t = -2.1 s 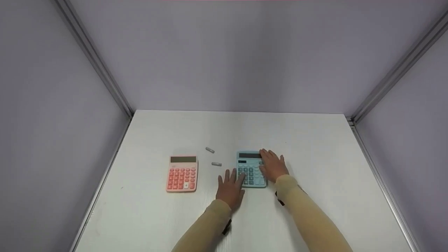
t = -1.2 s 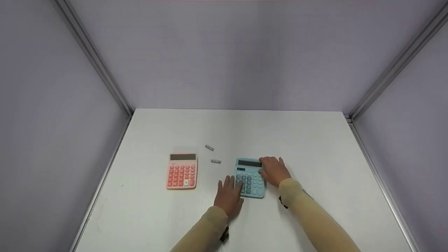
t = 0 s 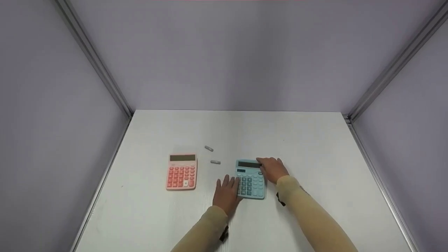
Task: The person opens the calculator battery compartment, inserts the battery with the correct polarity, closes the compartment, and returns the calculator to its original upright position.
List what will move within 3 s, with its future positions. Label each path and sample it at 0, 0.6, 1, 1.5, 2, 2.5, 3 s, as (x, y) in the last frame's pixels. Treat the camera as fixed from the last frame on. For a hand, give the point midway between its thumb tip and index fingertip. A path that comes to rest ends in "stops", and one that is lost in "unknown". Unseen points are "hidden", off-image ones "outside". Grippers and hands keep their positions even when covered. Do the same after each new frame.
left hand: (239, 187) (242, 186) (242, 184) (242, 183) (238, 182) (238, 180) (237, 177)

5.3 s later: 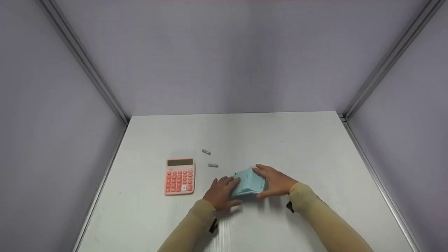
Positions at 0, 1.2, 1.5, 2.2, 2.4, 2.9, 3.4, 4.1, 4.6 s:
light blue calculator: (248, 182) (246, 189) stops
right hand: (254, 182) (253, 190) (253, 191) (252, 191) (252, 192) (252, 191) (251, 189) (249, 182) (248, 181)

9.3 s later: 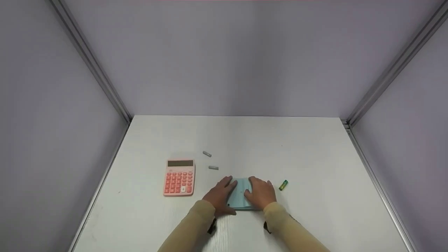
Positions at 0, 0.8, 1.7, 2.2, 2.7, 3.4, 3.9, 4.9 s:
light blue battery cover: hidden (252, 190) (252, 190) (257, 186) (285, 178) (318, 175) (331, 172) (322, 170)
right hand: (247, 185) (248, 190) (249, 190) (255, 185) (283, 178) (316, 175) (328, 171) (320, 172)

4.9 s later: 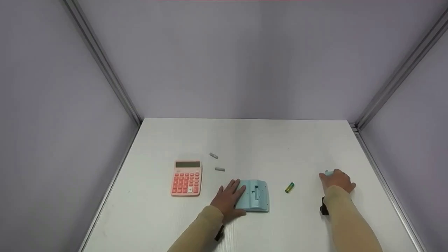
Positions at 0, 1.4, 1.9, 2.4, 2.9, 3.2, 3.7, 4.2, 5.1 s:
right hand: (327, 174) (325, 175) (321, 177) (306, 181) (297, 187) (294, 189) (290, 190) (288, 188) (288, 187)

